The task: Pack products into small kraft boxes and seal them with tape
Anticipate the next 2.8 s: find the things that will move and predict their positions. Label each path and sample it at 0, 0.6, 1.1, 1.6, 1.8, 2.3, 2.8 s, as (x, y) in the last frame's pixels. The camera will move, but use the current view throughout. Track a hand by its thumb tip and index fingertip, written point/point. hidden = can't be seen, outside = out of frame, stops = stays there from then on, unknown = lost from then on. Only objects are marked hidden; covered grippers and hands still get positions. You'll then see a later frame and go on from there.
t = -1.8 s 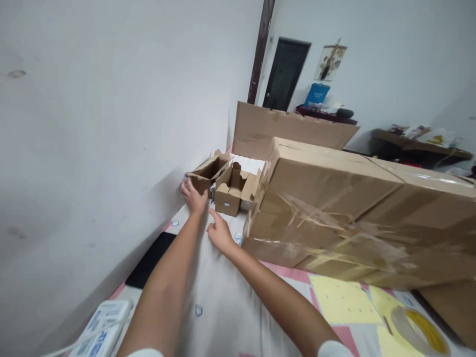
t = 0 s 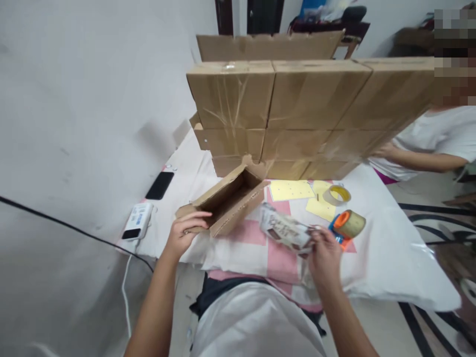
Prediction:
small kraft box: (229, 200) (258, 209) (255, 213) (254, 212) (254, 207) (260, 208) (261, 203)
white product packets: (286, 230) (261, 194) (251, 217) (248, 216) (256, 215) stops
left hand: (201, 225)/(207, 229) (214, 225)/(226, 230) (210, 227)/(226, 231) (211, 226)/(229, 227) (214, 227)/(228, 210) (221, 222)/(234, 203) (230, 200)/(235, 188)
right hand: (312, 231)/(310, 228) (288, 176)/(284, 182) (266, 223)/(256, 212) (259, 215)/(256, 218) (294, 191)/(289, 189) (293, 212)/(287, 198) (301, 211)/(293, 203)

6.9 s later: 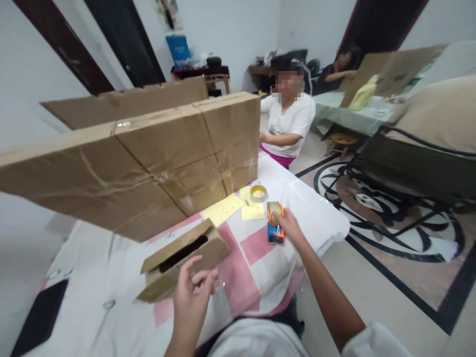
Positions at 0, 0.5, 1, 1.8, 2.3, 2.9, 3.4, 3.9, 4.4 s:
small kraft box: (184, 260) (184, 260) (178, 256) (186, 253) (189, 248) (189, 248) (190, 248) (189, 252) (189, 252)
left hand: (215, 267)/(201, 257) (194, 273)/(165, 257) (187, 270)/(177, 244) (182, 275)/(194, 256) (193, 271)/(196, 254) (192, 270)/(196, 253) (190, 272)/(195, 255) (187, 276)/(187, 262) (219, 260)/(224, 248)
right hand: (276, 209)/(280, 209) (201, 246)/(205, 253) (185, 241)/(186, 244) (267, 180)/(265, 179) (254, 187)/(250, 184) (258, 178)/(257, 180) (227, 238)/(219, 233) (223, 260)/(215, 242) (227, 255)/(214, 247)

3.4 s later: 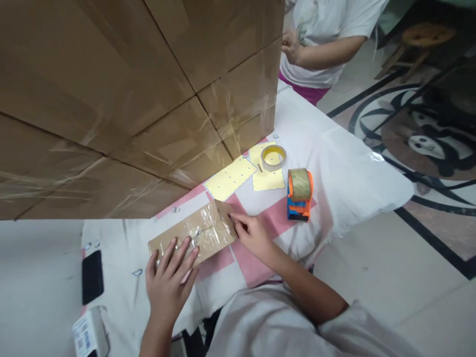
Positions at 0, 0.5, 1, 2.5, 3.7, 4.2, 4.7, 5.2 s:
small kraft box: (193, 237) (193, 241) (190, 246) (176, 256) hidden (203, 216) (335, 127) (297, 107)
left hand: (198, 262)/(199, 248) (194, 268)/(192, 255) (229, 251)/(233, 241) (208, 274)/(172, 278) unknown
right hand: (237, 222)/(227, 214) (235, 249)/(223, 226) (238, 247)/(223, 231) (214, 267)/(206, 239) unknown

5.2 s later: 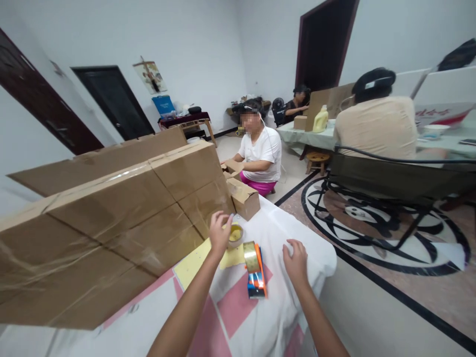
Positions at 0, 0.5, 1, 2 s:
left hand: (232, 217)/(229, 218) (184, 261)/(185, 268) (224, 234)/(222, 237) (38, 292)/(40, 290)
right hand: (286, 246)/(286, 243) (275, 252)/(278, 249) (272, 252)/(275, 253) (40, 306)/(65, 280)

